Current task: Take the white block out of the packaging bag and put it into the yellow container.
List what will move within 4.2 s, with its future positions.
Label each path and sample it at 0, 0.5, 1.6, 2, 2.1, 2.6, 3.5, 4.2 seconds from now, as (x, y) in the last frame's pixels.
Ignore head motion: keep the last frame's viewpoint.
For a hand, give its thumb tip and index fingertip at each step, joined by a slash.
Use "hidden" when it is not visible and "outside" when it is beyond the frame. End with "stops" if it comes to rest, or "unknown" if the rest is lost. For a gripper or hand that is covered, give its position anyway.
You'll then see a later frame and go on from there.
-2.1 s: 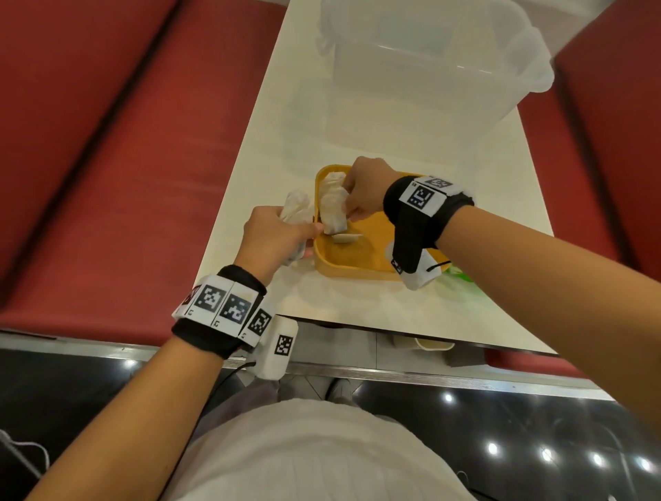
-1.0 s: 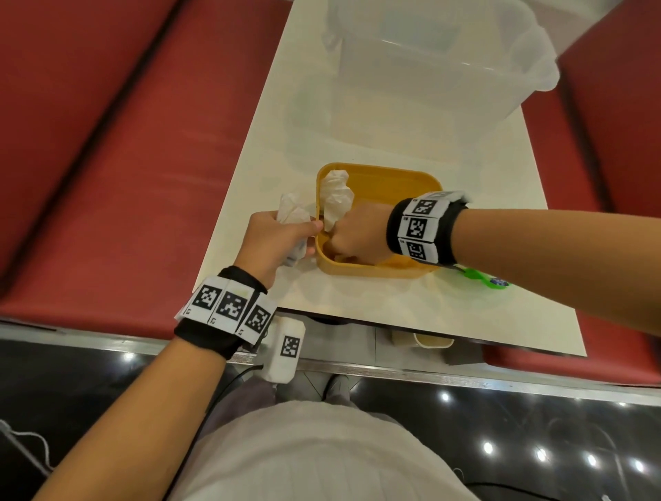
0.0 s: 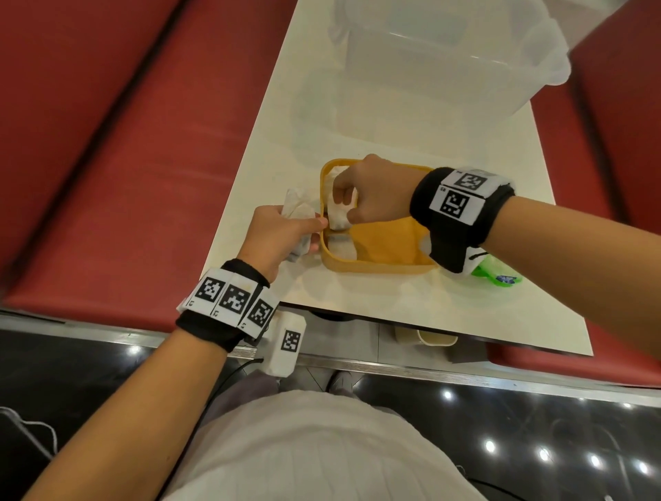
white sachet: (341, 244) (341, 244) (341, 244) (340, 231) (339, 228) (338, 219) (338, 219) hidden
bunch of white sachets: (299, 212) (299, 211) (299, 214) (301, 213) (302, 213) (300, 213) (286, 213) (376, 184)
left hand: (327, 220)/(316, 220) (327, 220)/(320, 218) (327, 222)/(320, 220) (331, 222)/(323, 220) (330, 222)/(322, 221) (327, 222)/(320, 221) (313, 208)/(311, 210) (381, 156)/(416, 174)
right hand: (347, 215)/(339, 202) (344, 245)/(333, 243) (365, 199)/(375, 201) unknown

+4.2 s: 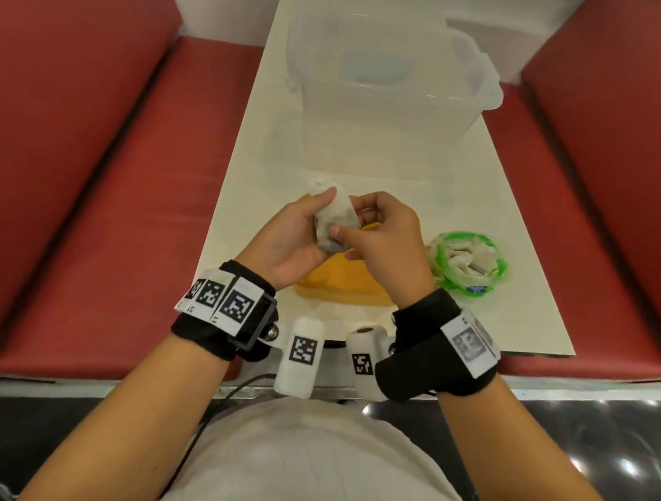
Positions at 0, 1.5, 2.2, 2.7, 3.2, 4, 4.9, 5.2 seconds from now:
bunch of white sachets: (334, 216) (336, 199) (313, 195) (318, 200) (319, 202) (250, 231) (274, 241) (274, 242)
white sachet: hidden hidden (356, 217) (350, 215) (353, 222) (306, 255) (309, 261) (310, 263)
left hand: (334, 191)/(370, 203) (344, 192)/(351, 193) (337, 195)/(339, 198) (346, 221)/(346, 211) (343, 206)/(346, 205) (268, 231)/(274, 237) (295, 256)/(290, 256) (295, 255)/(290, 256)
right hand: (331, 227)/(347, 209) (360, 196)/(367, 197) (356, 208)/(363, 205) (338, 206)/(352, 197) (345, 203)/(348, 189) (309, 248)/(316, 237) (319, 267)/(314, 282) (315, 262)/(308, 269)

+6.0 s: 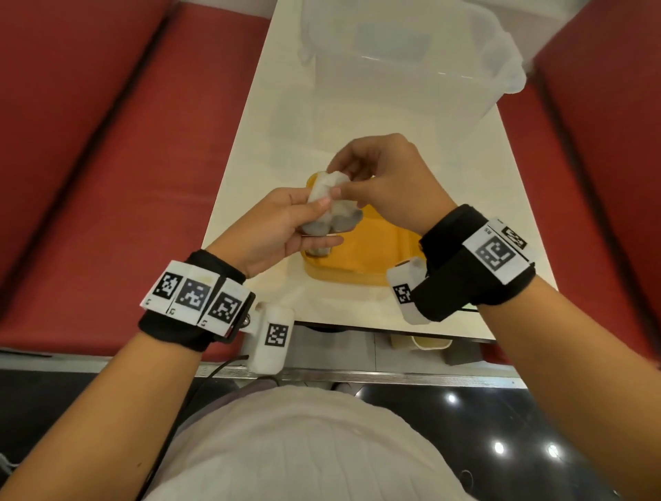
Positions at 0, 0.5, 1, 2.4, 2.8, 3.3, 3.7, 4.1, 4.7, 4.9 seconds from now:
bunch of white sachets: (333, 205) (336, 201) (338, 198) (366, 193) (363, 200) (364, 197) (354, 189) (344, 188) (335, 186) (319, 183)
white sachet: hidden hidden (370, 194) hidden hidden hidden (376, 183) (411, 153) (380, 187) (368, 184)
left hand: (327, 200)/(347, 202) (325, 189)/(339, 194) (337, 195)/(358, 195) (383, 187)/(396, 191) (378, 218)/(387, 199) (366, 194)/(380, 197) (367, 200)/(372, 189) (344, 195)/(353, 192) (340, 178)/(357, 186) (323, 165)/(347, 177)
right hand: (334, 191)/(331, 177) (359, 188)/(360, 184) (378, 178)/(382, 161) (374, 177)/(373, 173) (371, 175)/(371, 179) (381, 173)/(377, 170) (388, 162)/(389, 164) (440, 131)/(426, 125) (383, 157)/(379, 156) (368, 173)/(359, 164)

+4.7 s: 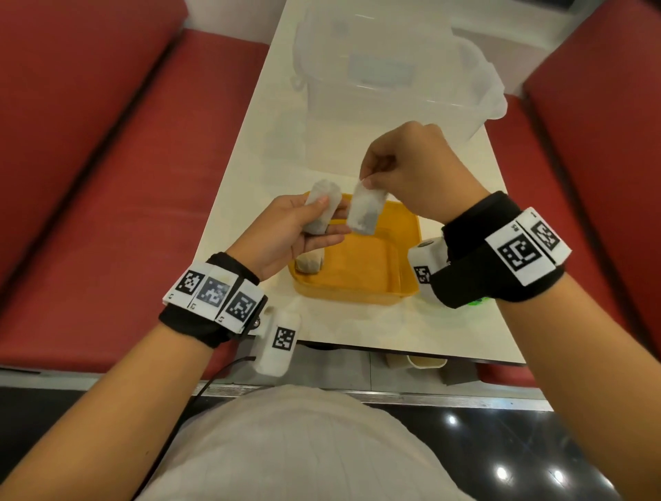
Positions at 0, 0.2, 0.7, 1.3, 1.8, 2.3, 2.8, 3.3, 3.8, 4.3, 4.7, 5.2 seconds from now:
bunch of white sachets: (322, 206) (306, 202) (325, 211) (326, 215) (339, 213) (314, 267) (310, 265) (306, 267) (307, 267) (308, 261) stops
white sachet: (366, 208) (352, 205) (329, 209) (330, 213) (344, 210) (318, 267) (318, 269) (315, 269) (315, 269) hidden hidden hidden
left hand: (327, 198)/(344, 206) (311, 185)/(335, 197) (354, 234)/(360, 225) (359, 243)/(355, 227) (338, 240)/(330, 193) (297, 268)/(308, 258) (303, 267)/(308, 265) (303, 265)/(309, 251) (299, 265)/(307, 261) (300, 263)/(307, 263) (299, 262)/(313, 259) (300, 264)/(316, 259)
right hand: (368, 179)/(364, 178) (352, 194)/(344, 186) (327, 190)/(329, 180) (331, 187)/(328, 182) (341, 197)/(340, 194) (316, 260)/(316, 257) (320, 253)/(323, 251) (338, 278)/(332, 298) (332, 259)/(318, 268) (335, 269)/(322, 285) (332, 270)/(321, 283) (332, 267)/(326, 277)

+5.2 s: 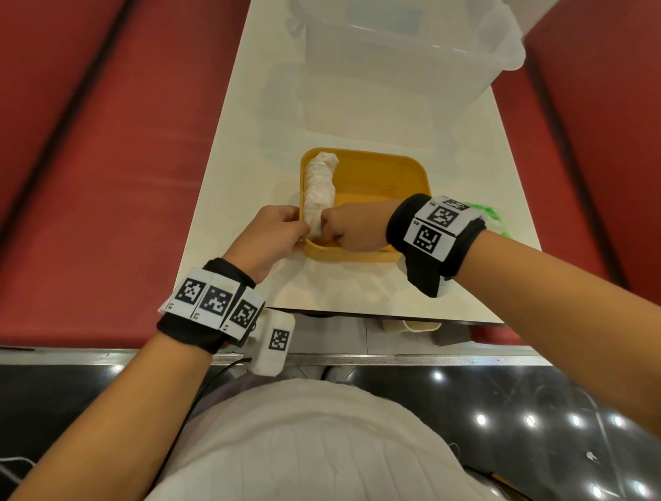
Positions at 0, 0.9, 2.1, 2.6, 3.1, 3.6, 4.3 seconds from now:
left hand: (305, 232)/(320, 226) (315, 223)/(322, 218) (305, 227)/(311, 228) stops
right hand: (337, 235)/(330, 245) (339, 169)/(335, 155) (320, 195)/(322, 185) (337, 155)/(316, 159) (321, 190)/(324, 193) (321, 199)/(316, 192) (330, 162)/(325, 161)

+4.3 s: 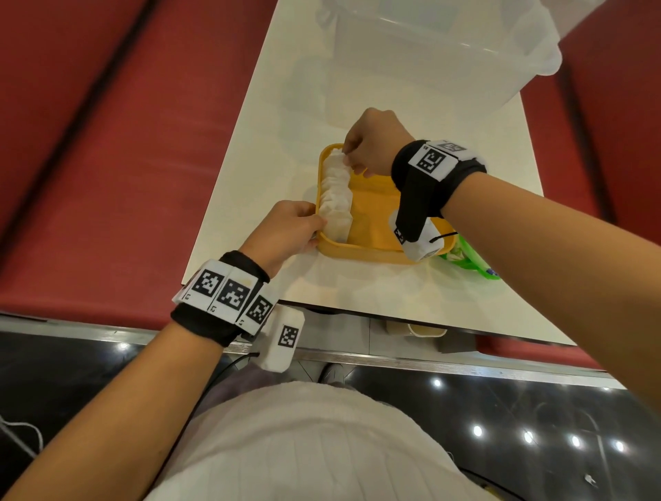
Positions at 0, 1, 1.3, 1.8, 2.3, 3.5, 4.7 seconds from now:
white sachet: (338, 160) (346, 142) (345, 216) (337, 224) hidden (338, 226) (338, 232)
right hand: (350, 158)/(345, 157) (361, 126)/(362, 121) (361, 195)/(356, 190) (340, 217)/(346, 206) (330, 219)/(346, 209) (354, 211)/(360, 212) (352, 215)/(357, 218)

